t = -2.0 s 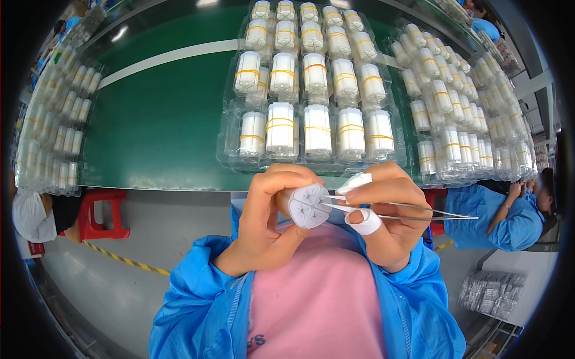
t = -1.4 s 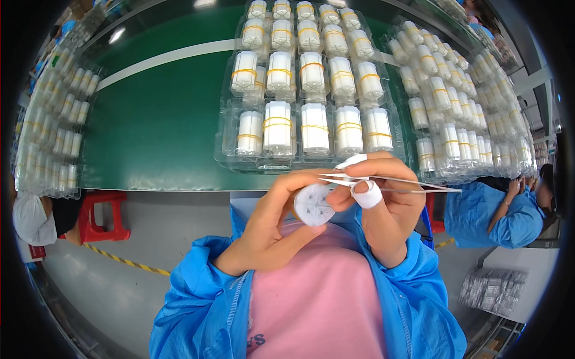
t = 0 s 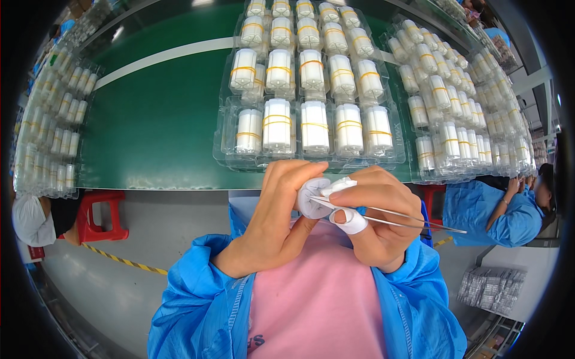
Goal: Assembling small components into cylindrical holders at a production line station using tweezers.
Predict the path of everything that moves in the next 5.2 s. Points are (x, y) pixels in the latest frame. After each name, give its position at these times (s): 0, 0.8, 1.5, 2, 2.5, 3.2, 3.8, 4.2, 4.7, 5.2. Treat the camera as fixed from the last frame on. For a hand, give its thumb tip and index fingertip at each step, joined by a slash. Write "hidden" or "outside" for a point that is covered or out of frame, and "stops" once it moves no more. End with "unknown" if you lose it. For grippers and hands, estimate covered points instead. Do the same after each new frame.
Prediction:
metal tweezers with white tips: (388, 216) (383, 229) (394, 212) (394, 209) (395, 206) (395, 212) (389, 223) (405, 206) (399, 207) (411, 178)
white cylindrical bundle with yellow rubber band: (314, 198) (314, 196) (309, 201) (314, 206) (313, 205) (314, 208) (313, 205) (313, 204) (308, 204) (306, 186)
left hand: (317, 206)/(321, 164) (302, 207)/(322, 170) (321, 222)/(324, 176) (320, 221)/(326, 179) (319, 219)/(327, 178) (315, 222)/(327, 181) (314, 217)/(325, 179) (317, 219)/(319, 181) (326, 228)/(319, 184) (327, 219)/(317, 161)
right hand: (328, 214)/(336, 196) (319, 212)/(325, 197) (339, 214)/(344, 196) (338, 209)/(342, 194) (338, 206)/(344, 192) (337, 211)/(345, 196) (328, 211)/(334, 196) (344, 204)/(350, 189) (342, 218)/(351, 190) (363, 195)/(373, 166)

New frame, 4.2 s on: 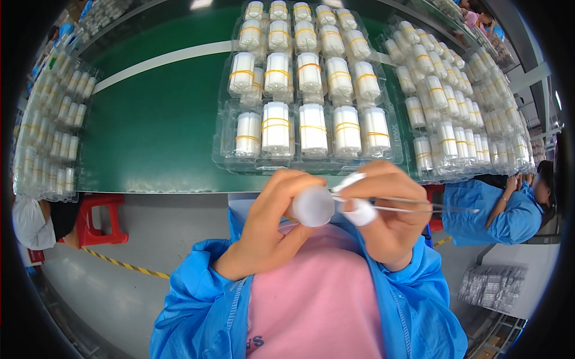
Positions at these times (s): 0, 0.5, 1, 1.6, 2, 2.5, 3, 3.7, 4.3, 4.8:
metal tweezers with white tips: (402, 206) (397, 206) (408, 178) (415, 136) (411, 131) (427, 149) (426, 159) (416, 170) (418, 173) (410, 201)
white cylindrical bundle with yellow rubber band: (312, 206) (307, 205) (305, 188) (238, 133) (240, 123) stops
white cylindrical bundle with yellow rubber band: (276, 127) (276, 127) (276, 127) (276, 127) (276, 127) (299, 120) (349, 158) (347, 163) (350, 167) (345, 163)
left hand: (317, 220)/(318, 182) (325, 229)/(318, 185) (326, 219)/(315, 162) (261, 148)/(239, 115) (262, 129)/(237, 94) (301, 152)/(296, 122) (343, 191)/(346, 144) (330, 188)/(348, 143) (334, 191)/(352, 145) (328, 190)/(347, 146)
right hand: (343, 204)/(349, 189) (341, 218)/(350, 190) (361, 195)/(370, 167) (395, 134)/(398, 118) (396, 135)/(396, 120) (412, 153)/(409, 139) (389, 167)/(394, 148) (367, 179)/(377, 157) (372, 179)/(379, 162) (356, 186)/(366, 169)

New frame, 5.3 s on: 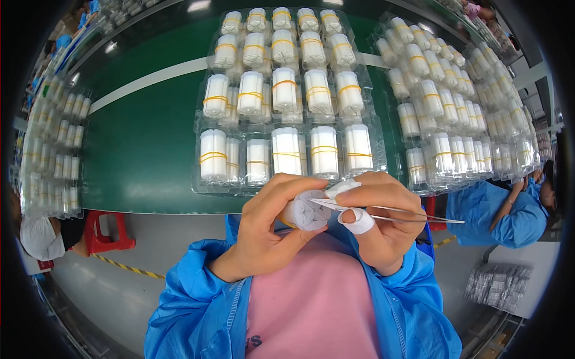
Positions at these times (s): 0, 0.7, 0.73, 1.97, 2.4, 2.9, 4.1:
metal tweezers with white tips: (386, 213) (389, 210) (389, 210) (400, 206) (397, 221) (390, 215) (394, 207)
white cylindrical bundle with yellow rubber band: (306, 211) (308, 210) (308, 210) (313, 206) (311, 208) (312, 211) (315, 220)
left hand: (320, 225)/(324, 182) (313, 223)/(321, 182) (311, 222)/(321, 181) (322, 229)/(319, 174) (323, 229)/(321, 178) (320, 224)/(322, 181) (328, 247)/(333, 183)
right hand: (334, 215)/(342, 196) (338, 206)/(341, 196) (337, 205)/(339, 195) (358, 210)/(365, 190) (346, 226)/(356, 206) (339, 221)/(349, 203) (347, 218)/(351, 202)

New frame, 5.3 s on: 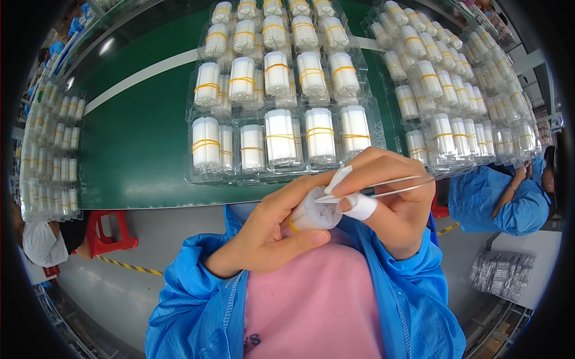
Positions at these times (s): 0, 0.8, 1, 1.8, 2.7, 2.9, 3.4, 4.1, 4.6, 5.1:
metal tweezers with white tips: (386, 187) (386, 195) (387, 195) (381, 234) (329, 225) (367, 230) (365, 238) (358, 229) (288, 297) hidden
white cylindrical bundle with yellow rubber band: (315, 211) (315, 215) (316, 217) (290, 230) (261, 226) (291, 229) (304, 230) (305, 227) hidden hidden
left hand: (326, 238)/(337, 176) (327, 244)/(337, 178) (329, 247)/(339, 181) (303, 256)/(311, 211) (278, 245)/(270, 206) (305, 244)/(298, 208) (315, 241)/(313, 208) (313, 238)/(313, 208) (314, 249)/(314, 218) (292, 275)/(293, 250)
right hand: (344, 202)/(341, 188) (348, 214)/(347, 199) (348, 217)/(347, 202) (320, 247)/(320, 227) (293, 235)/(286, 222) (331, 233)/(330, 224) (324, 244)/(331, 228) (316, 239)/(321, 224) (293, 267)/(288, 260) (249, 300)/(217, 285)

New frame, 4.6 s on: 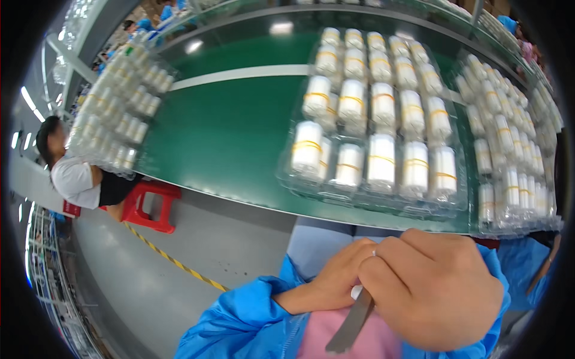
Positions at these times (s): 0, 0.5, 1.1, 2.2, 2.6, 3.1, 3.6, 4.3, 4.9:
metal tweezers with white tips: (355, 319) hidden hidden hidden (382, 300) (442, 252) (442, 241) (451, 242) (441, 250)
white cylindrical bundle with yellow rubber band: hidden hidden (382, 278) (368, 277) (362, 266) (354, 253) (346, 244) stops
left hand: (372, 285)/(383, 253) (340, 308)/(351, 282) (289, 336)/(298, 318) (378, 297)/(391, 268) (365, 298)/(380, 273) (367, 266)/(367, 238) (359, 257)/(357, 230) (365, 255)/(362, 226) (364, 259)/(361, 225)
right hand: (368, 286)/(372, 274) (318, 310)/(295, 280) (322, 288)/(305, 259) (346, 283)/(332, 264) (366, 312)/(356, 300) (420, 260)/(419, 244) (420, 251)/(418, 235) (435, 246)/(431, 240) (417, 253)/(418, 243)

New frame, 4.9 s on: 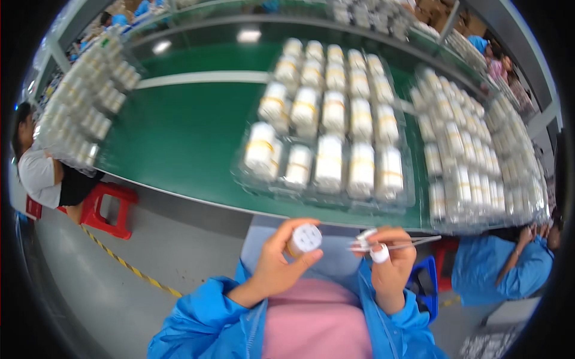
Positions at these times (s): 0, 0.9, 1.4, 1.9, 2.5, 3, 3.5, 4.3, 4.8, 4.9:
metal tweezers with white tips: (395, 243) (372, 252) (367, 252) (369, 250) (361, 272) (374, 251) (375, 253) (376, 250) (373, 253) (373, 257)
white cylindrical bundle with yellow rubber band: (304, 240) (316, 247) (316, 247) (318, 248) (319, 249) (321, 254) stops
left hand: (321, 253)/(316, 221) (326, 259)/(327, 230) (328, 259)/(324, 228) (326, 257)/(326, 230) (317, 259)/(329, 234) (332, 269)/(336, 239) (330, 272)/(335, 241) (330, 272)/(334, 241) (328, 269)/(332, 240) (326, 269)/(332, 242)
right hand: (372, 246)/(372, 237) (332, 258)/(339, 244) (330, 254)/(335, 244) (333, 253)/(337, 243) (327, 263)/(331, 250) (339, 256)/(342, 243) (339, 255)/(342, 245) (341, 252)/(344, 240) (335, 251)/(337, 244) (334, 253)/(335, 245)

